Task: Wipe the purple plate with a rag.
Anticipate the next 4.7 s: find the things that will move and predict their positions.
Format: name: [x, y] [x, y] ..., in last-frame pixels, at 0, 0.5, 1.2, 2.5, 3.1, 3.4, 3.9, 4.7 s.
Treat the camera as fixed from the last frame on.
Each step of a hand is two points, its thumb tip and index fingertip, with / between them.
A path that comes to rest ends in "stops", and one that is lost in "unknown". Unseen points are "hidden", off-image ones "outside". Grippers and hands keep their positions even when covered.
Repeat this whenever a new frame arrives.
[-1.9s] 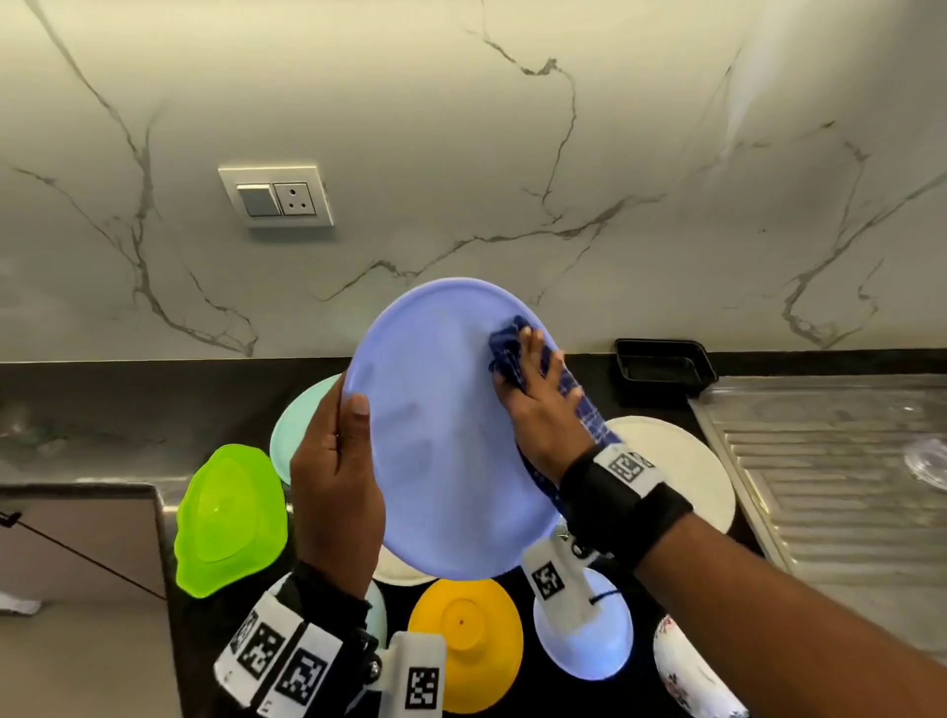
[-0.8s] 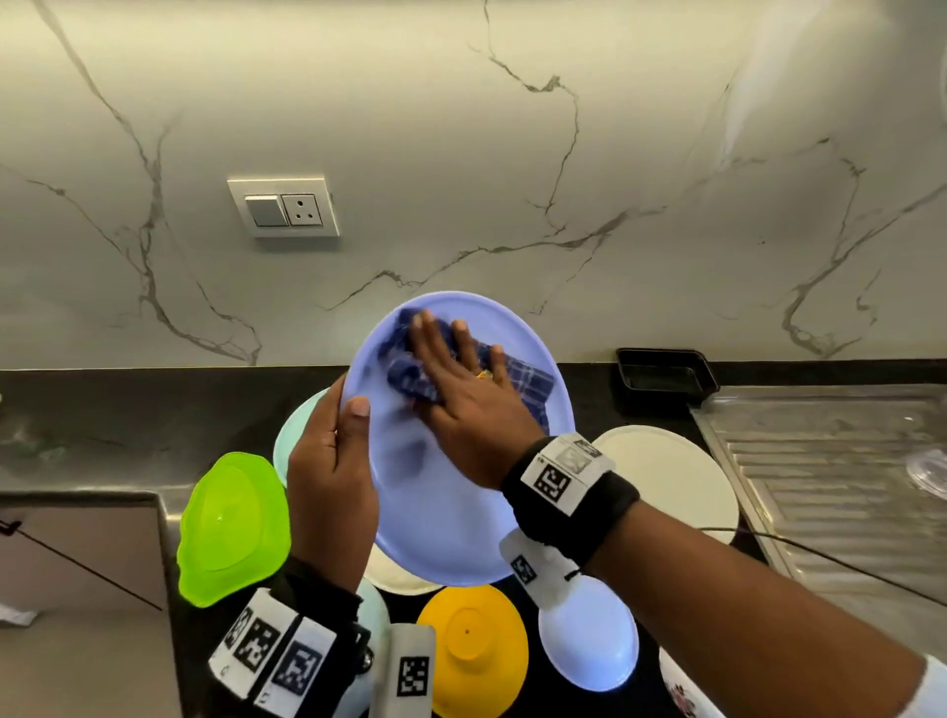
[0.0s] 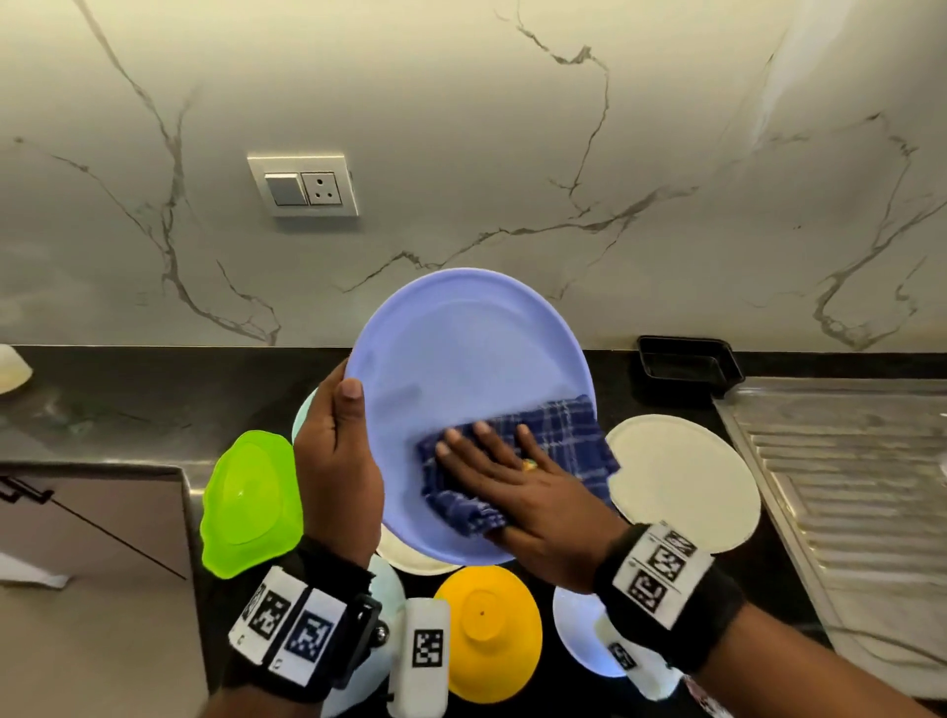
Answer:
purple plate: [469, 416] [481, 402] [493, 426] [487, 404] [496, 415] [478, 427] [529, 443] [519, 467]
dark blue checked rag: [518, 456] [488, 440] [502, 475] [548, 420] [500, 422] [589, 451] [547, 369] [554, 390]
left hand: [341, 382]/[357, 361] [359, 360]/[376, 342] [376, 368]/[392, 352] [411, 365]/[405, 339] [390, 362]/[405, 347] [362, 386]/[379, 368] [439, 381]/[445, 361] [420, 441]/[434, 426]
right hand: [488, 515]/[446, 449] [456, 494]/[414, 428] [487, 533]/[425, 482] [533, 373]/[554, 331] [468, 473]/[416, 418] [591, 506]/[530, 469] [517, 394]/[490, 337] [567, 374]/[559, 358]

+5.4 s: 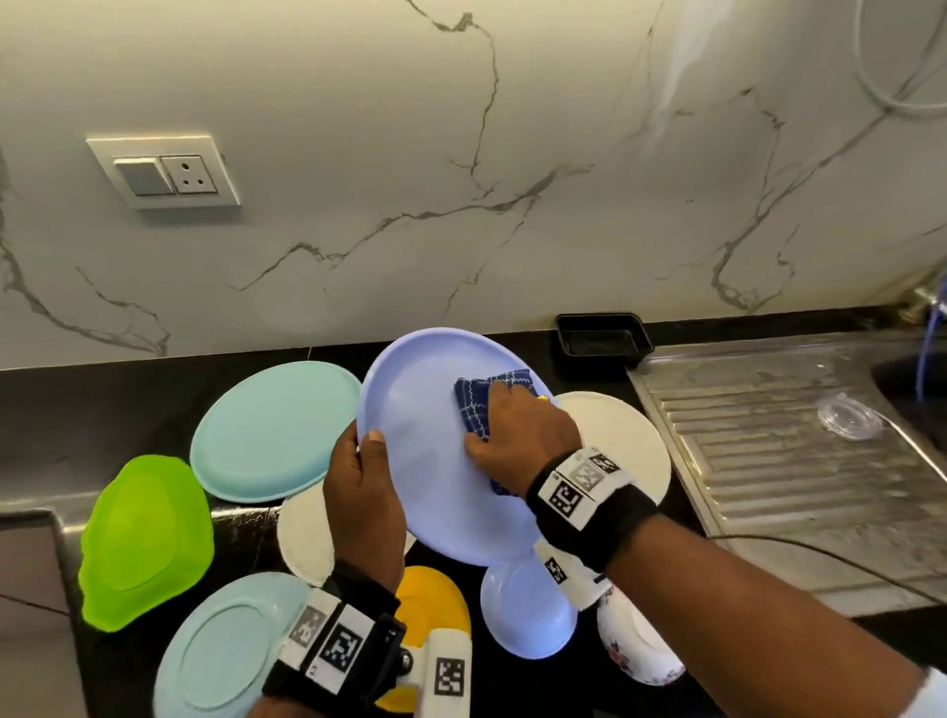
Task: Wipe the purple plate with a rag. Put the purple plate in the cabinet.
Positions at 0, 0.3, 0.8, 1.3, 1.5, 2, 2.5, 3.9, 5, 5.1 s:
purple plate: [459, 446] [501, 431] [478, 452] [462, 452] [440, 459] [330, 615] [304, 643] hidden [298, 648] [298, 648]
dark blue checked rag: [488, 407] [554, 376] [588, 310] [591, 343] stops
left hand: [367, 428]/[369, 406] [411, 419]/[416, 395] [390, 436]/[390, 414] [364, 444]/[369, 421] [332, 444]/[338, 435] [188, 662]/[187, 643] [143, 701]/[140, 670] unknown
right hand: [469, 430]/[491, 404] [556, 350]/[564, 364] [606, 301]/[601, 298] [529, 381]/[539, 399] [518, 406]/[523, 411] [424, 523]/[441, 525] [406, 563]/[421, 556] unknown

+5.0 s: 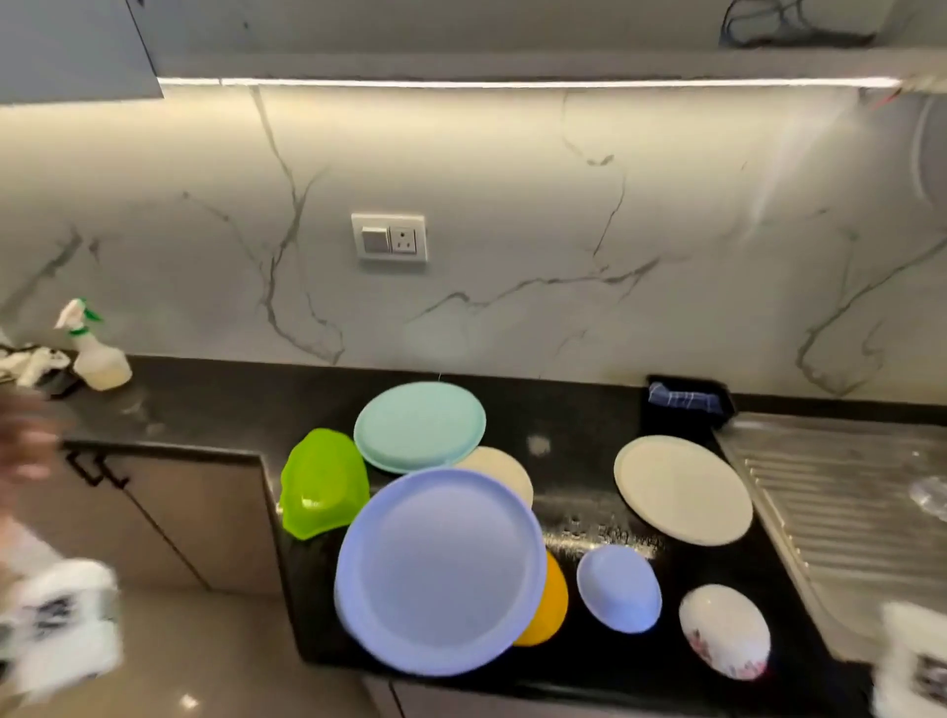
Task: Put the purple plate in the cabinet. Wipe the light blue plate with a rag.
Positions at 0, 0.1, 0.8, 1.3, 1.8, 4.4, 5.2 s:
purple plate: [441, 570] [441, 570] [435, 409] outside outside hidden hidden

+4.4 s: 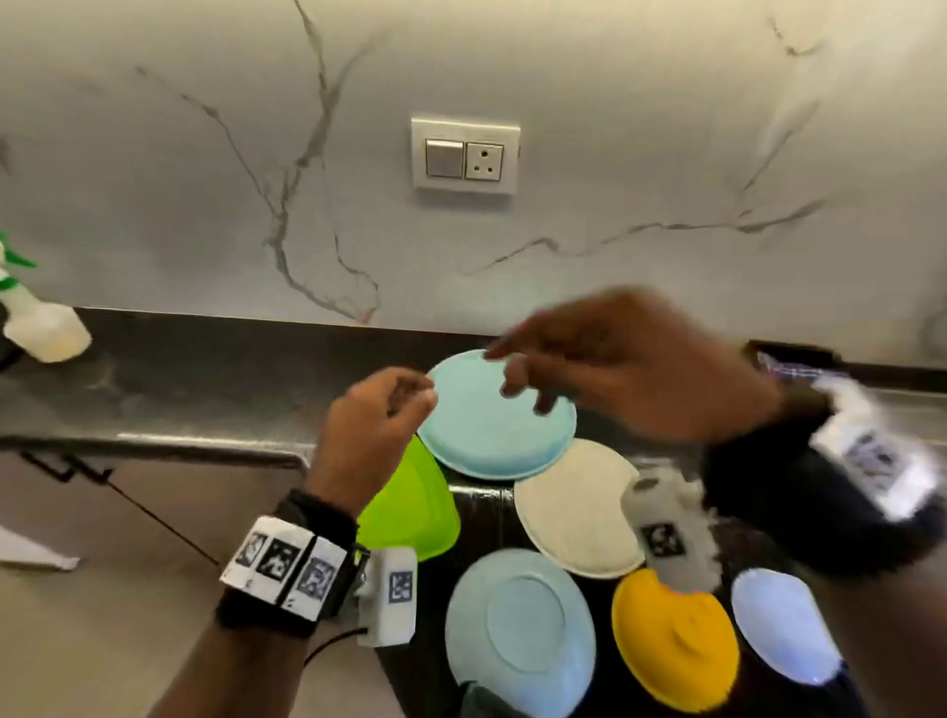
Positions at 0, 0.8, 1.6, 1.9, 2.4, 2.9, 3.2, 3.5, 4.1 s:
dark blue checked rag: [792, 367] [792, 367] [792, 367] [792, 367] [779, 369] [856, 349] [792, 430] [754, 377] [735, 294]
light blue plate: [494, 416] [500, 406] [594, 393] [641, 394] [674, 425] [673, 414] [666, 433] [711, 449] [722, 430]
left hand: [437, 391]/[433, 388] [498, 428]/[469, 410] [510, 363]/[539, 373] [573, 377]/[582, 377] [623, 409]/[615, 402] [618, 401]/[608, 378] [606, 419]/[585, 386] [653, 445]/[626, 410] [688, 414]/[677, 386]
right hand: [525, 326]/[512, 328] [580, 414]/[576, 421] [681, 408]/[666, 406] [769, 377]/[754, 378] [803, 385]/[795, 372] [916, 330]/[884, 333] [836, 407]/[814, 396] [763, 396]/[766, 359] [738, 361]/[728, 270]

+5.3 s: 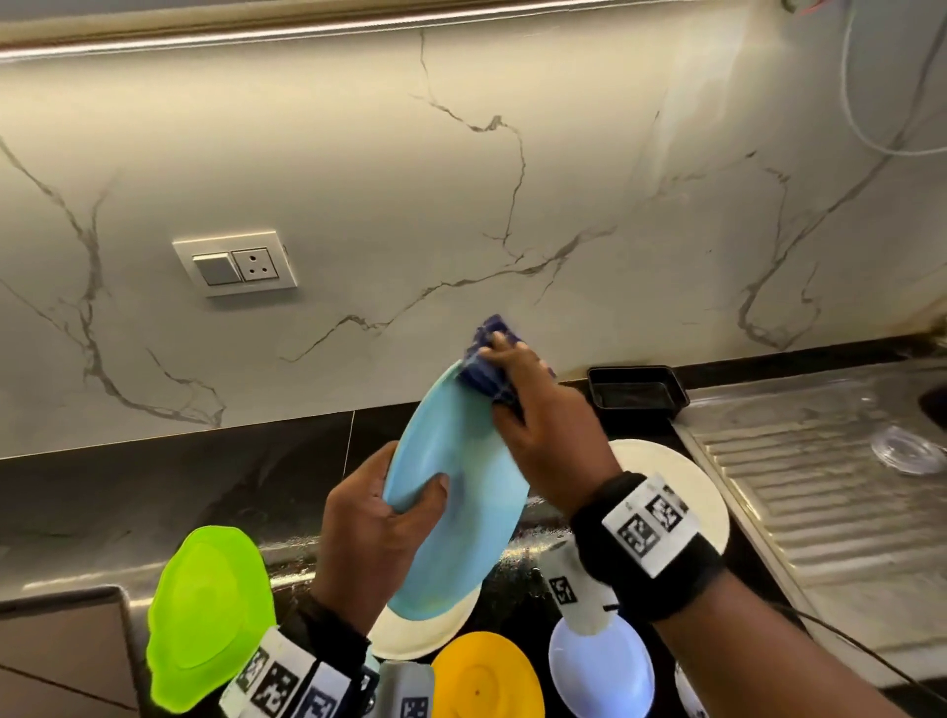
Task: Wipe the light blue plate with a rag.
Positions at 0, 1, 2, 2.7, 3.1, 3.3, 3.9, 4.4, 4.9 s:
dark blue checked rag: [491, 360] [421, 390] [413, 520] [427, 512] [420, 369] [369, 461] [454, 343] [413, 325] [443, 335]
light blue plate: [456, 486] [449, 468] [366, 443] [365, 461] [387, 485] [369, 453] [360, 468] [371, 473] [363, 473]
left hand: [443, 482]/[442, 465] [328, 410]/[402, 401] [241, 441]/[304, 416] [247, 455]/[295, 436] [283, 445]/[321, 444] [252, 428]/[293, 426] [249, 433]/[289, 458] [295, 436]/[322, 459] [251, 435]/[280, 472]
right hand: [499, 406]/[482, 357] [428, 442]/[383, 382] [438, 578]/[366, 555] [445, 567]/[382, 508] [426, 413]/[390, 353] [384, 515]/[316, 459] [465, 363]/[446, 327] [434, 348]/[415, 307] [456, 354]/[435, 322]

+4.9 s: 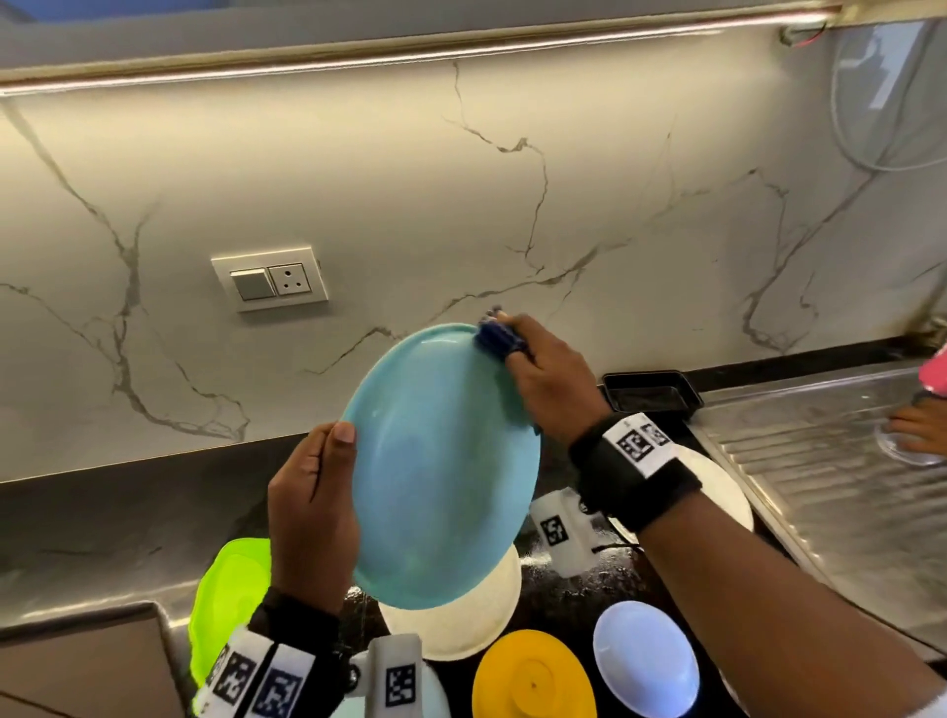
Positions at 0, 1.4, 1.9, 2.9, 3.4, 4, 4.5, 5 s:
dark blue checked rag: [499, 338] [512, 389] [533, 388] [523, 388] [505, 455] [471, 482] [430, 386] [471, 338]
light blue plate: [441, 465] [434, 455] [437, 455] [443, 463] [405, 429] [421, 420] [465, 416] [467, 465]
left hand: [343, 430]/[360, 466] [307, 438]/[349, 425] [305, 437]/[344, 421] [316, 455]/[360, 432] [274, 429]/[311, 417] [289, 414]/[331, 403] [353, 381]/[381, 384] [376, 423]/[392, 463]
right hand: [510, 355]/[488, 326] [506, 433]/[480, 377] [537, 427]/[509, 376] [532, 423]/[504, 375] [511, 506]/[468, 460] [489, 528]/[435, 493] [436, 430]/[387, 374] [467, 378]/[438, 326]

